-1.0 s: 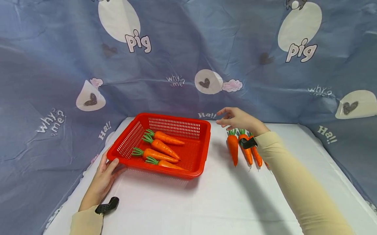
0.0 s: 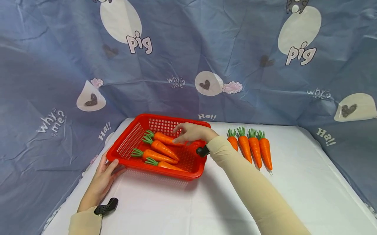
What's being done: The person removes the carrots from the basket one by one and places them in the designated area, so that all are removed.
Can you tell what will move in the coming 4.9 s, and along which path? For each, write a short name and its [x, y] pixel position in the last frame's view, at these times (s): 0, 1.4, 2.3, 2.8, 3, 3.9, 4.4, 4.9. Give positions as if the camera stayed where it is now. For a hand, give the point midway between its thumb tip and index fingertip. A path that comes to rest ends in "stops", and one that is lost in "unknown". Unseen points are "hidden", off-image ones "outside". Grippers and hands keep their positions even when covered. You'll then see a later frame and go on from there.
orange toy carrot with green leaves: [169, 166] [169, 166] [167, 165] [168, 164] [166, 162] [168, 157] [172, 153] [178, 147]
right hand: [169, 138] [158, 165] [162, 167] [160, 163] [157, 161] [158, 150] [162, 147] [168, 140]

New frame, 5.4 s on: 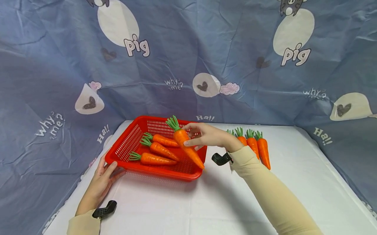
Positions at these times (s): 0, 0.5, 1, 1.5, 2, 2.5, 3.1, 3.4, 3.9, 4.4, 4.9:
orange toy carrot with green leaves: [187, 146] [203, 148] [217, 155] [229, 168] [237, 184] [238, 193] [241, 202] [242, 201] [240, 196] stops
right hand: [179, 138] [196, 140] [212, 146] [224, 157] [231, 172] [233, 182] [236, 189] [237, 190] [235, 185] stops

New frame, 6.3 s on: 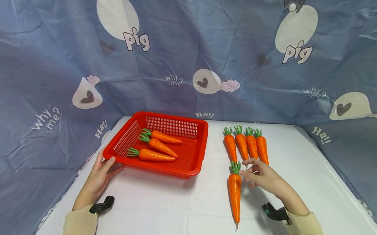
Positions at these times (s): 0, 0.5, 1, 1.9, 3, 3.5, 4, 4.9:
right hand: [236, 169] [226, 155] [212, 148] [180, 141] [156, 149] [153, 153] [152, 157] [155, 157]

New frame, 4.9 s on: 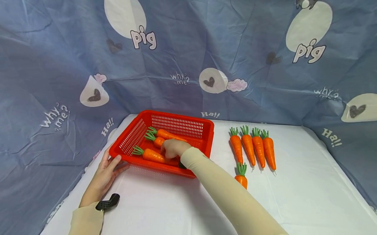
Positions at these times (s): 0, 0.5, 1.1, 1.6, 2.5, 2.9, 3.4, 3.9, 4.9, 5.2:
orange toy carrot with green leaves: [158, 157] [157, 159] [155, 148] [163, 140] [174, 129] [179, 127] [194, 126] [214, 129] [235, 145] [240, 149]
right hand: [160, 156] [160, 158] [159, 153] [165, 145] [174, 134] [180, 133] [193, 132] [211, 135] [233, 150] [238, 155]

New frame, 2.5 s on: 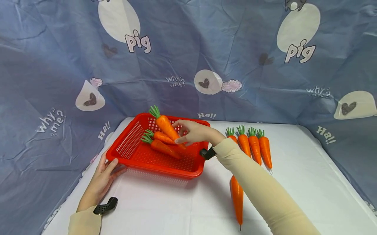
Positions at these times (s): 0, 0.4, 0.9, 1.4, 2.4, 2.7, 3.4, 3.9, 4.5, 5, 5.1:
orange toy carrot with green leaves: [170, 131] [175, 129] [189, 127] [209, 130] [230, 145] [235, 149] [248, 161] [254, 174] [258, 185] [258, 193] [258, 194]
right hand: [170, 136] [175, 135] [188, 133] [207, 135] [228, 150] [233, 155] [246, 166] [251, 179] [256, 190] [256, 197] [256, 198]

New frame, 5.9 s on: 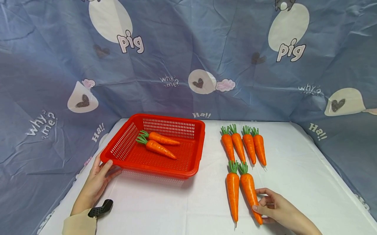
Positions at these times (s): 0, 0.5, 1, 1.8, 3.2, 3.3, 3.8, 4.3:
orange toy carrot with green leaves: [250, 195] [248, 196] [247, 196] [244, 189] stops
right hand: [250, 198] [248, 199] [248, 199] [251, 185] [213, 148] [210, 146] [193, 139] [174, 137]

